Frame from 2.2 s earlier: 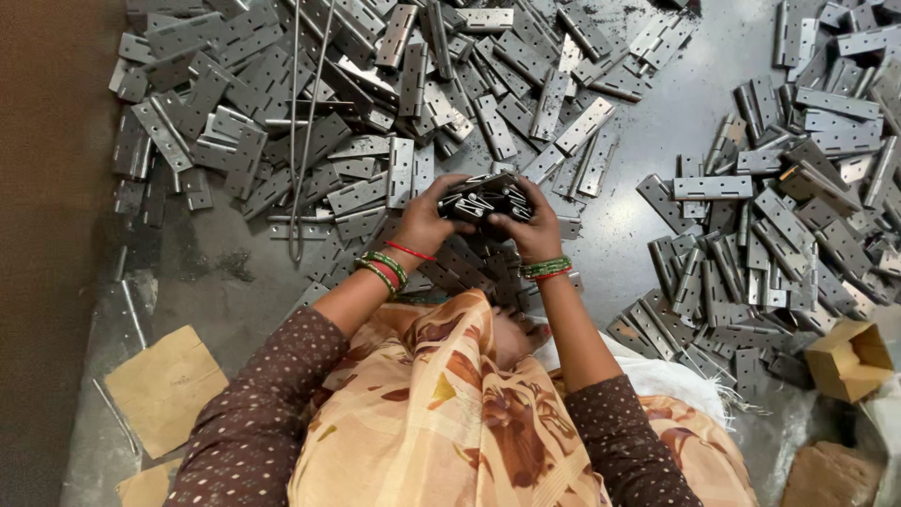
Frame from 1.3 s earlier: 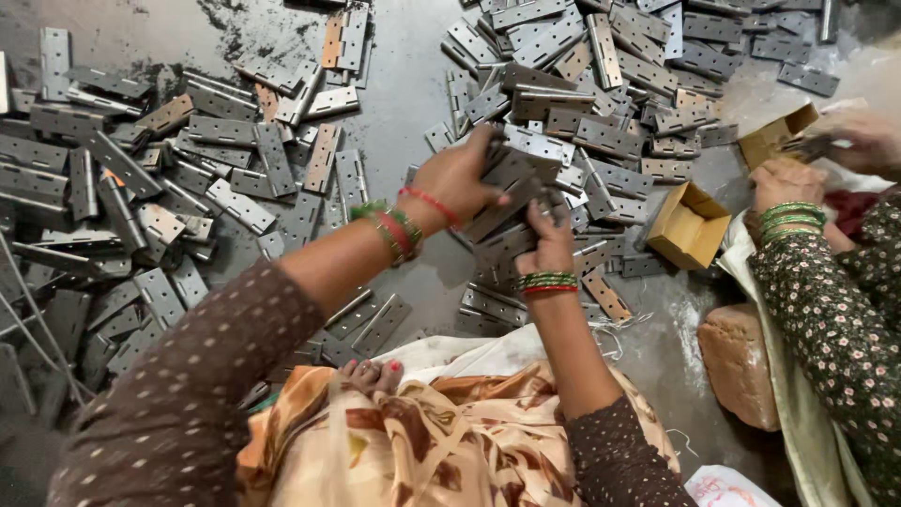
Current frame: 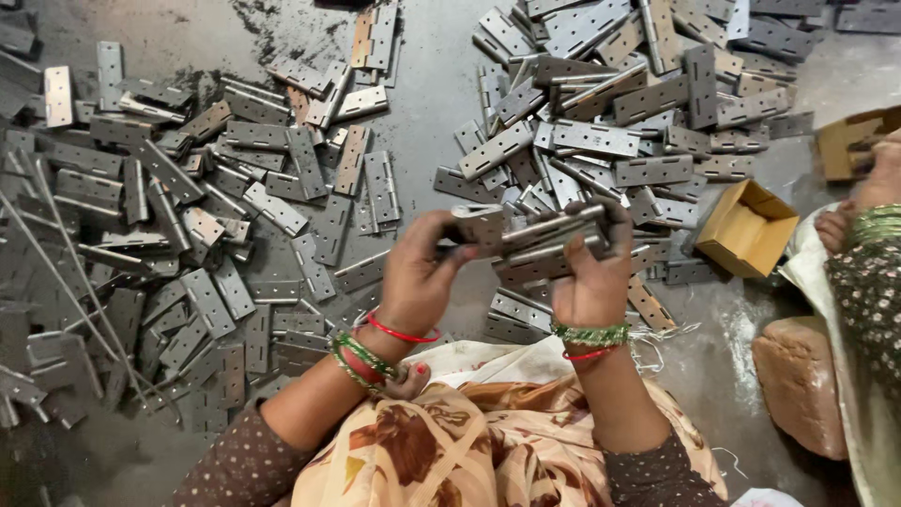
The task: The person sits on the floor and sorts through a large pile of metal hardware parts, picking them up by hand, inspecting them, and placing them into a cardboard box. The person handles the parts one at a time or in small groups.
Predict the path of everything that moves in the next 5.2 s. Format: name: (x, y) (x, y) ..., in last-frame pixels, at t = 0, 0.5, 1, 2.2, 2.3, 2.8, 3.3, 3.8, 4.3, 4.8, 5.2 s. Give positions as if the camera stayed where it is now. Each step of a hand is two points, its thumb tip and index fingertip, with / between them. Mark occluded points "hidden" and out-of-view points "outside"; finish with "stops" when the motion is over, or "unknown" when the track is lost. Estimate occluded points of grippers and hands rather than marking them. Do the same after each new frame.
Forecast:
bunch of steel hinges: (549, 245) (601, 140) stops
single steel hinge: (476, 230) (422, 227) (411, 228) hidden hidden hidden hidden hidden hidden hidden hidden
bunch of steel hinges: hidden hidden hidden hidden hidden hidden hidden (377, 275) (415, 324) (389, 331) (360, 344)
left hand: (471, 250)/(462, 231) (413, 243)/(416, 230) (405, 241)/(403, 232) outside outside (298, 300)/(296, 272) (324, 352)/(336, 321) (343, 324)/(354, 307) (341, 348)/(346, 334) (327, 322)/(335, 305) (334, 331)/(344, 295)
right hand: (575, 238)/(597, 209) (665, 192)/(616, 182) (585, 196)/(561, 175) (573, 196)/(561, 188) (569, 192)/(557, 188) (539, 216)/(534, 198) (418, 291)/(387, 275) (400, 253)/(390, 248) (447, 309)/(435, 299) (419, 338)/(414, 306) (402, 340)/(401, 298)

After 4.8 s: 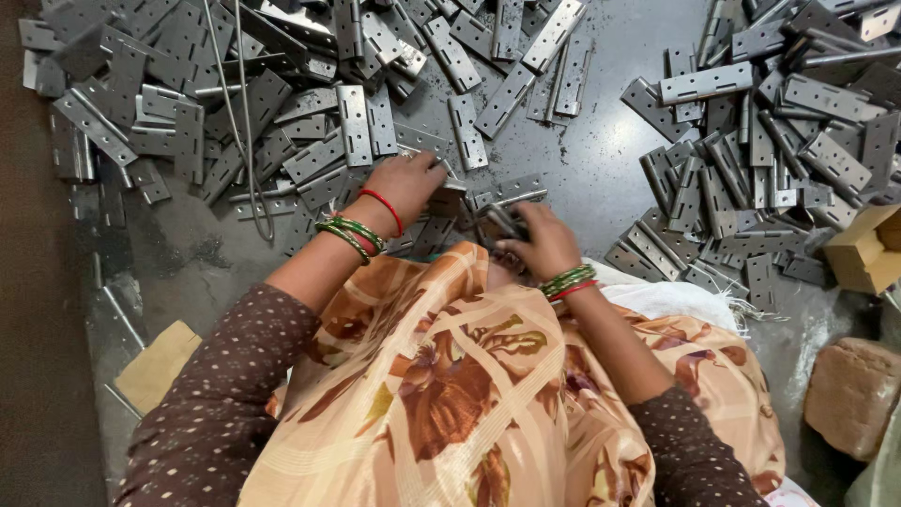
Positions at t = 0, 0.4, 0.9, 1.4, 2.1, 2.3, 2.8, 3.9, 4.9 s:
bunch of steel hinges: (500, 223) (463, 222) (469, 209) (492, 193) (547, 165) (552, 162) (544, 160) outside hidden
left hand: (422, 187)/(437, 173) (420, 199)/(445, 169) (421, 190)/(434, 175) (479, 193)/(485, 168) (515, 169)/(505, 121) (530, 165)/(525, 112) (508, 167)/(513, 118) (489, 207)/(490, 200) (361, 181)/(345, 151)
right hand: (503, 245)/(514, 211) (476, 240)/(497, 198) (480, 229)/(503, 191) (529, 213)/(514, 176) (546, 179)/(560, 163) (545, 183)/(562, 160) (541, 180)/(561, 155) (577, 165)/(611, 110) (422, 200)/(442, 183)

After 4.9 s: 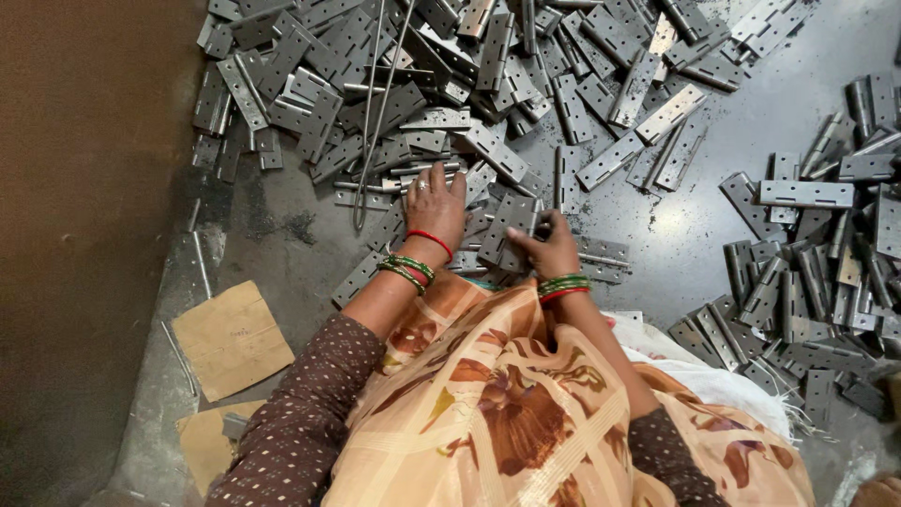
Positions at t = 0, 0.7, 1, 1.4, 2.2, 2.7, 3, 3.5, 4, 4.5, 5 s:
bunch of steel hinges: (512, 230) (481, 243) (485, 244) (478, 243) (474, 234) (468, 234) (475, 232) (465, 228) (512, 217) (678, 255) (877, 246)
long bent metal wire: (380, 87) (380, 87) (380, 87) (380, 87) (380, 87) (380, 87) (380, 87) (380, 87) (380, 87) (380, 87) (390, 37)
left hand: (459, 200)/(455, 170) (450, 201)/(435, 167) (451, 212)/(430, 179) (448, 227)/(435, 189) (457, 243)/(452, 199) (454, 258)/(458, 213) (460, 251)/(464, 214) (448, 233)/(464, 205) (501, 213)/(504, 170) (571, 162)/(572, 131) (381, 135)/(364, 123)
right hand: (512, 232)/(532, 222) (485, 246)/(500, 236) (478, 249)/(493, 241) (472, 247)/(503, 237) (474, 247)/(493, 233) (470, 257)/(488, 223) (484, 255)/(496, 224) (496, 252)/(493, 210) (523, 220)/(533, 190) (729, 250)/(698, 227) outside

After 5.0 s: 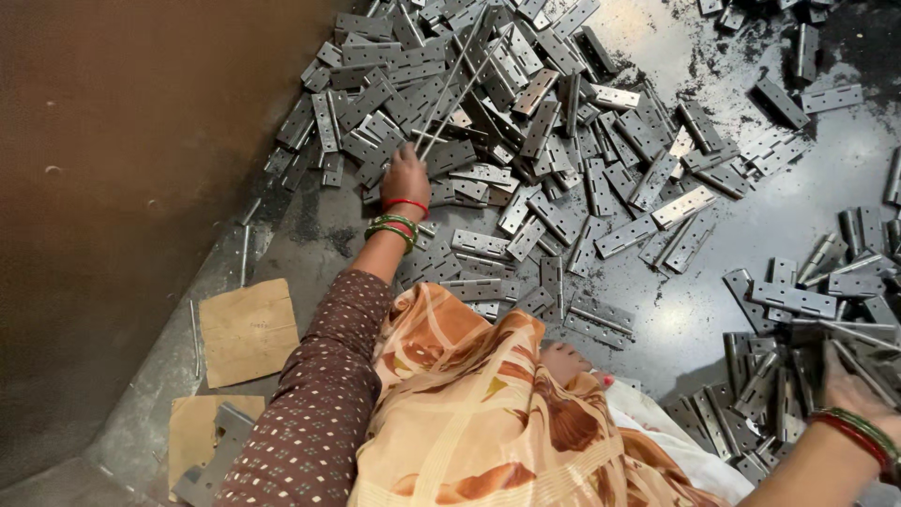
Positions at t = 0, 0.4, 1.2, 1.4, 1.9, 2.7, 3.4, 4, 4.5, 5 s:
bunch of steel hinges: (852, 352) (846, 377) hidden hidden hidden hidden hidden hidden hidden hidden
long bent metal wire: (453, 87) (340, 64) (334, 102) stops
bunch of steel hinges: hidden hidden hidden hidden (472, 233) (480, 187) (500, 202) (497, 219) (496, 228) (502, 215)
left hand: (424, 165)/(412, 152) (336, 137)/(309, 112) (424, 218)/(410, 184) (419, 209)/(407, 182) (432, 191)/(407, 162) (454, 202)/(440, 156) (481, 182)/(504, 167) (480, 210)/(497, 165) (480, 213)/(522, 159) (476, 225)/(501, 174)
right hand: outside/(886, 395) outside/(852, 421) (461, 254)/(457, 255) (461, 259)/(457, 253) (454, 239)/(469, 235) (472, 194)/(501, 175) (483, 215)/(494, 212) (494, 224)/(503, 223) stops

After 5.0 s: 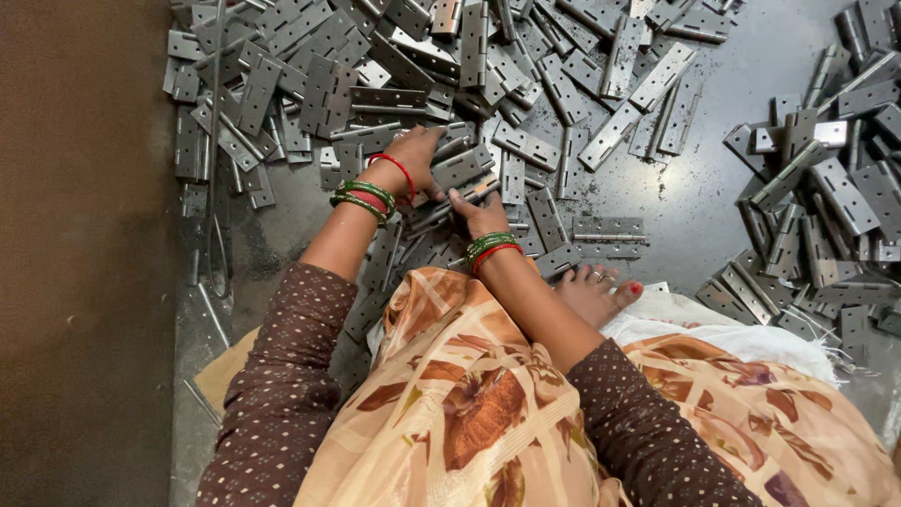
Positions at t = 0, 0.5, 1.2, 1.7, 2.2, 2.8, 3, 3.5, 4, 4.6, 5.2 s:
bunch of steel hinges: (459, 176) (450, 185) (403, 221) (458, 199) (600, 171) (856, 90) hidden hidden hidden hidden hidden
bunch of steel hinges: hidden hidden hidden hidden hidden hidden hidden hidden (514, 252) (505, 204) (475, 236)
left hand: (436, 199)/(440, 130) (433, 211)/(418, 150) (418, 237)/(397, 199) (452, 221)/(417, 163) (554, 254)/(578, 204) (501, 303)/(505, 283) (486, 298)/(483, 285) (411, 230)/(421, 207) (434, 215)/(442, 195) (444, 257)/(444, 249) (397, 272)/(387, 242)
right hand: (452, 192)/(467, 186) (448, 210)/(467, 185) (447, 227)/(422, 200) (478, 200)/(479, 187) (651, 184)/(611, 149) (882, 114)/(867, 129) (612, 210)/(641, 170) (498, 259)/(492, 254) (527, 249)/(522, 236) (515, 213)/(523, 192) (491, 243)/(483, 226)

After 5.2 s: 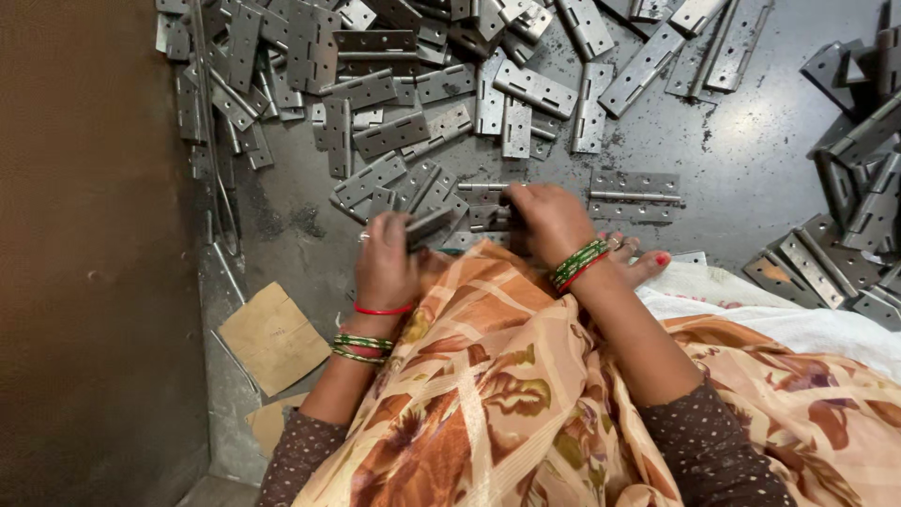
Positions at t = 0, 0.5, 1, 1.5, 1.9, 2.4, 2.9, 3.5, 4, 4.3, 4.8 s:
bunch of steel hinges: (504, 208) (479, 206) (485, 210) (422, 153) (425, 149) (449, 197) (549, 170) (498, 135) (492, 111) (624, 144) outside
left hand: (421, 251)/(407, 219) (393, 243)/(376, 207) (381, 218)/(360, 192) (383, 228)/(363, 186) (385, 216)/(357, 180) (388, 162)/(409, 139) (405, 180)/(405, 143) (466, 138)/(488, 90) (493, 140)/(477, 74) (621, 168)/(625, 71) (785, 192)/(818, 147)
right hand: (522, 216)/(512, 196) (497, 223)/(497, 195) (495, 247)/(502, 204) (435, 152)/(433, 144) (452, 145)/(447, 137) (475, 190)/(466, 181) (524, 203)/(551, 156) (510, 148)/(506, 93) (497, 148)/(512, 89) (616, 172)/(592, 145) outside

